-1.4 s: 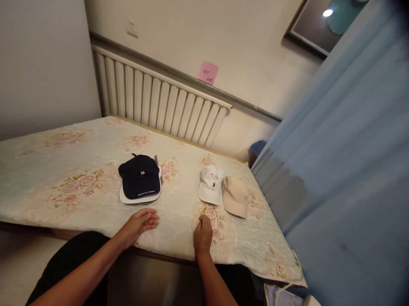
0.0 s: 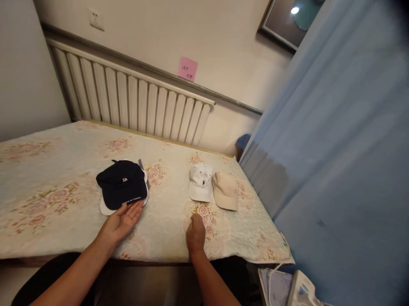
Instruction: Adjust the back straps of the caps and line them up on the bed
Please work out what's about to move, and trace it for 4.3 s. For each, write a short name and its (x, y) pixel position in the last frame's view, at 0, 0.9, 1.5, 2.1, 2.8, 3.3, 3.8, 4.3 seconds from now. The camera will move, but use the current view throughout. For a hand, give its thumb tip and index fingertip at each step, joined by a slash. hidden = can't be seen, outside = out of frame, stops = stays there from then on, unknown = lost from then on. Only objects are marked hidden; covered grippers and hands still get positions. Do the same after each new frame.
navy baseball cap: (122, 183) (121, 180) (121, 174) (163, 203) (166, 209) stops
left hand: (128, 205)/(135, 199) (124, 200)/(125, 199) (121, 198)/(117, 198) (157, 229)/(151, 230) (152, 230)/(149, 238) (150, 209)/(151, 205) (144, 211)/(143, 203) (154, 205)/(154, 207)

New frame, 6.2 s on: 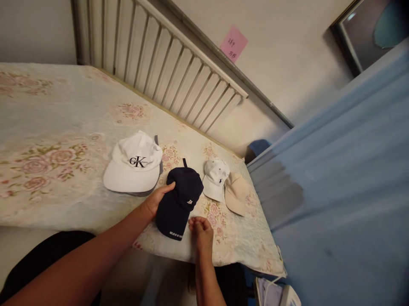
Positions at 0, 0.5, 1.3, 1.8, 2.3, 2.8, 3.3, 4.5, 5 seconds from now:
navy baseball cap: (181, 200) (180, 196) (185, 195) (188, 197) (193, 196) (196, 197) (196, 194) (190, 197) (191, 196)
left hand: (177, 185)/(187, 188) (174, 182)/(185, 184) (174, 180)/(182, 178) (179, 186)/(189, 184) (174, 181)/(181, 177) (181, 190)/(184, 188) (180, 189)/(182, 191) (190, 222)/(187, 223) (178, 196)/(174, 198)
right hand: (196, 221)/(195, 220) (173, 240)/(169, 242) (194, 217)/(192, 212) (188, 212)/(192, 200) (202, 204)/(197, 196) (193, 197)/(193, 190) (204, 192)/(206, 186) (201, 185)/(203, 188) (203, 184)/(205, 186)

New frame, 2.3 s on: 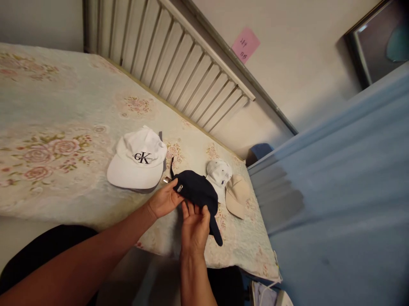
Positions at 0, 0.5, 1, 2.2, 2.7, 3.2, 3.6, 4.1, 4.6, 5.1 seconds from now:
left hand: (179, 179)/(187, 176) (186, 189)/(190, 187) (186, 189)/(187, 191) (194, 222)/(190, 224) (182, 195)/(178, 197) (170, 185)/(172, 180) (173, 184)/(176, 182) (177, 182)/(176, 179) (175, 176)/(178, 177) (182, 192)/(181, 191)
right hand: (207, 205)/(202, 197) (198, 197)/(198, 190) (210, 193)/(211, 187) (206, 186)/(209, 189) (208, 184)/(210, 187) (173, 211)/(171, 193) (185, 207)/(184, 201) (190, 193)/(191, 194) (189, 191)/(191, 196) (184, 189)/(184, 196)

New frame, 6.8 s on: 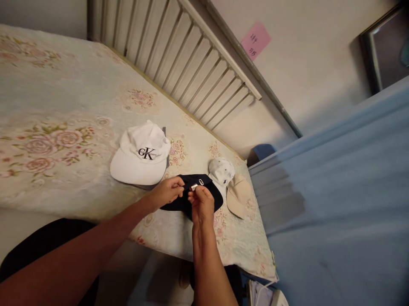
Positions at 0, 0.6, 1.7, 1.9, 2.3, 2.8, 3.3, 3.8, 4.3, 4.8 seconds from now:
right hand: (196, 187)/(196, 188) (200, 183)/(201, 186) (200, 181)/(200, 184) (202, 181)/(200, 183) (197, 182)/(197, 184) (191, 185)/(192, 186) (195, 184)/(187, 188) (194, 186)/(193, 191) (197, 186)/(198, 190) (192, 188)/(192, 190)

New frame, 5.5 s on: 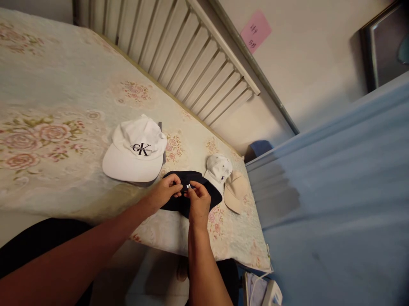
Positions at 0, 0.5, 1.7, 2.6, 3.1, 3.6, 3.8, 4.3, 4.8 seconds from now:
left hand: (184, 186)/(179, 187) (184, 187)/(180, 187) (185, 187)/(180, 191) (185, 191)/(182, 191) (186, 191)/(185, 185) (183, 190)/(185, 182) (182, 191)/(183, 187) (180, 188)/(177, 193) (178, 189)/(174, 193)

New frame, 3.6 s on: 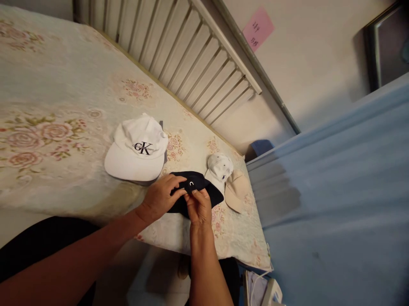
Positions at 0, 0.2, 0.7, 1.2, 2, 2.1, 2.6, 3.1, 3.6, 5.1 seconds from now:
navy baseball cap: (192, 190) (193, 190) (191, 191) (190, 192) (190, 191) (190, 192) (189, 191) (188, 191) (189, 190) (236, 218)
left hand: (185, 189)/(186, 182) (184, 190)/(185, 187) (182, 187)/(179, 192) (180, 189)/(176, 193) (182, 187)/(176, 190) (182, 187)/(176, 190) (181, 189)/(180, 192) (181, 190)/(181, 191) (177, 186)/(174, 190) (207, 204)/(214, 186)
right hand: (192, 189)/(195, 183) (189, 189)/(192, 183) (186, 190)/(190, 186) (185, 192)/(188, 187) (184, 192)/(187, 186) (184, 192)/(187, 186) (187, 190)/(189, 184) (186, 189)/(187, 192) (188, 185)/(188, 189) (267, 216)/(271, 215)

